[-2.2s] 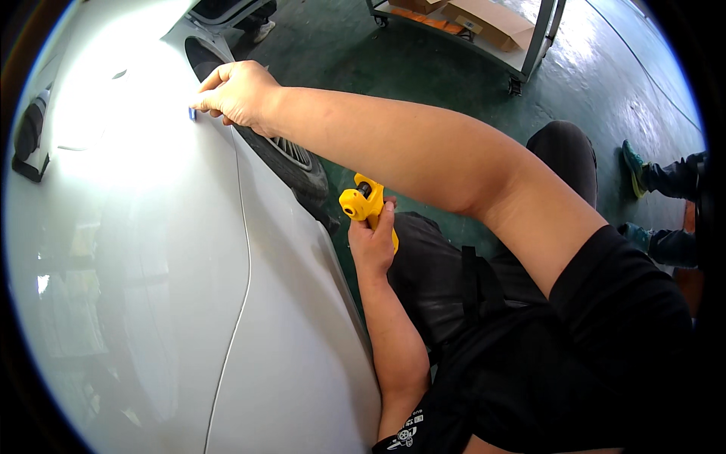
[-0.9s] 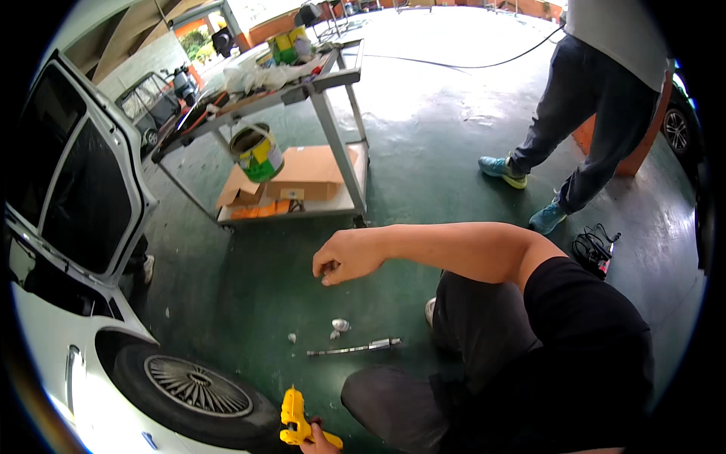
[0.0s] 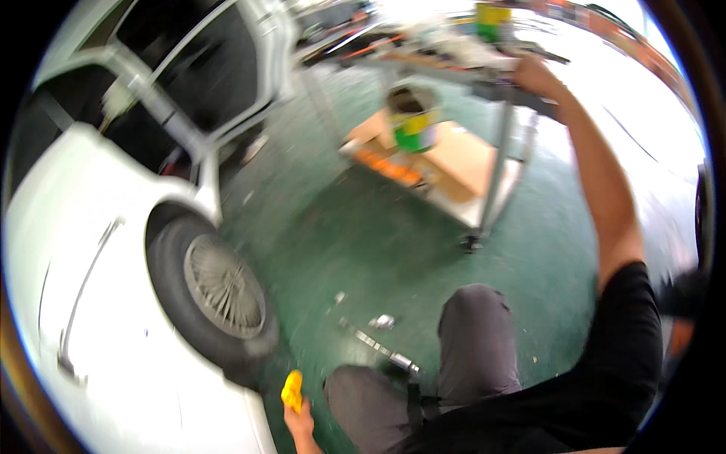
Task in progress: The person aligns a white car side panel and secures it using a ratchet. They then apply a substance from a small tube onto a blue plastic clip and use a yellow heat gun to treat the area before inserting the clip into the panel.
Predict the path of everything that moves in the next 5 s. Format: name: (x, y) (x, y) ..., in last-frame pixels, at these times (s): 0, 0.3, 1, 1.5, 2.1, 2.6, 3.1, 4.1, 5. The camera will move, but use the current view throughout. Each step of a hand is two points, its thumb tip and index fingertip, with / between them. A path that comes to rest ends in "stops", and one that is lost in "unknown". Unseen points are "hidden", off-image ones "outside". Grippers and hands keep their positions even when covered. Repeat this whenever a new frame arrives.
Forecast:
yellow glue gun: (293, 392) (322, 394) (343, 391) hidden hidden hidden hidden hidden hidden
blue plastic clip: hidden hidden (391, 355) (303, 375) (305, 381) (303, 379) (302, 381) (312, 385) (305, 391)
left hand: (306, 400)/(298, 394) (329, 404)/(318, 402) (344, 404)/(330, 396) (305, 382)/(307, 370) (303, 386)/(305, 380) (295, 378)/(302, 373) (294, 380)/(298, 373) (312, 386)/(310, 384) (304, 390)/(305, 383)
right hand: (509, 75)/(520, 82) (542, 58)/(542, 51) (399, 355)/(395, 349) (312, 388)/(316, 380) (315, 389)/(318, 386) (316, 398)/(316, 386) (312, 399)/(309, 384) (313, 394)/(323, 388) (308, 401)/(311, 394)

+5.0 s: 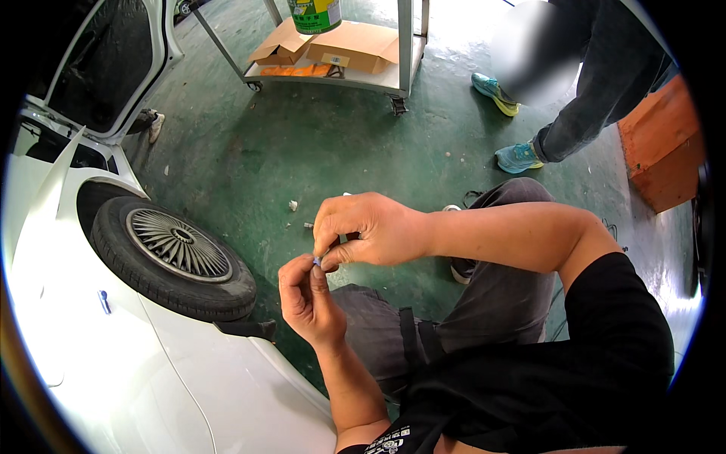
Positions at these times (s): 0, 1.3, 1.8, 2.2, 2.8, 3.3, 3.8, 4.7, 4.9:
blue plastic clip: (318, 261) (311, 266) (321, 259) (326, 255) (338, 242) (329, 251) (334, 260) (355, 250) (354, 258)
left hand: (314, 268)/(311, 258) (314, 276)/(309, 272) (322, 271)/(310, 257) (327, 267)/(318, 256) (336, 254)/(329, 241) (327, 258)/(331, 249) (326, 265)/(332, 252) (348, 257)/(361, 250) (349, 266)/(361, 272)
right hand: (330, 266)/(327, 253) (327, 271)/(332, 265) (339, 262)/(336, 257) (342, 258)/(338, 252) (348, 246)/(355, 239) (339, 259)/(349, 249) (344, 261)/(355, 257) (361, 259)/(377, 261) (361, 265)/(371, 271)

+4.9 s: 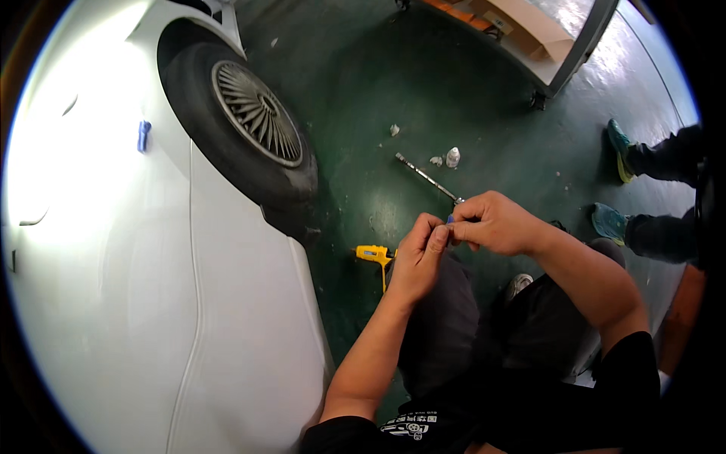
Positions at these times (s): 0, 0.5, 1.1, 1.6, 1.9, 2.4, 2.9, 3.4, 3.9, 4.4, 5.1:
blue plastic clip: (450, 221) (416, 254) (376, 321) (327, 329) (327, 323) (326, 314) (351, 221) (377, 202) (368, 196) (368, 199) (375, 196)
small clear spray bottle: (453, 158) (453, 158) (453, 158) (453, 158) (453, 158) (451, 157) (391, 156) (416, 193) (417, 186) (421, 184) (432, 179)
left hand: (440, 226)/(445, 238) (400, 250)/(423, 264) (353, 312)/(381, 327) (308, 328)/(339, 329) (307, 333)/(335, 314) (311, 319)/(326, 304) (343, 226)/(351, 222) (369, 201)/(372, 198) (365, 202)/(362, 193) (362, 204)/(356, 193) (374, 205)/(366, 193)
right hand: (455, 233)/(459, 244) (417, 261)/(432, 272) (373, 316)/(389, 323) (382, 312)/(396, 316) (402, 254)/(398, 249) (445, 163)/(451, 142) (394, 168)/(385, 143) (405, 212)/(375, 187) (402, 205)/(376, 179) (402, 207)/(373, 181) (402, 200)/(377, 174)

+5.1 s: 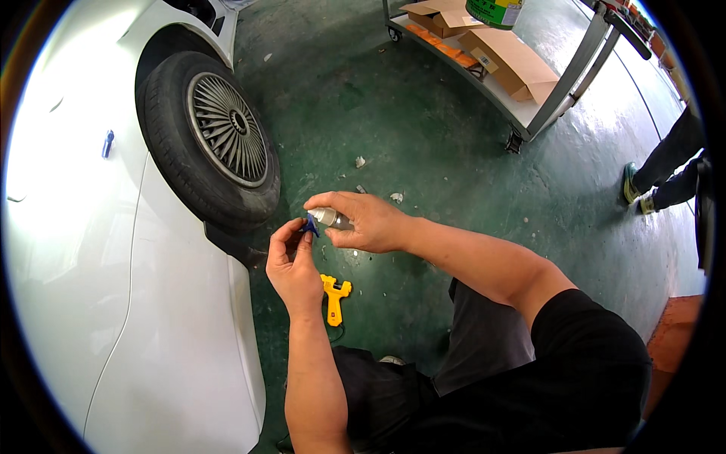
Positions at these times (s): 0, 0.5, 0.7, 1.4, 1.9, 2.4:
blue plastic clip: (310, 225) (307, 223) (297, 223) (293, 235) (301, 240) (308, 242)
small clear spray bottle: (330, 218) (338, 206) (367, 227) (393, 281) stops
left hand: (308, 234)/(301, 221) (302, 233)/(294, 219) (288, 233)/(287, 222) (276, 236)/(283, 234) (284, 235)/(289, 238) (298, 238)/(298, 240)
right hand: (334, 233)/(312, 203) (339, 223)/(327, 194) (366, 241)/(363, 221) (320, 246)/(315, 234) (315, 248)/(314, 241) (318, 244)/(319, 249)

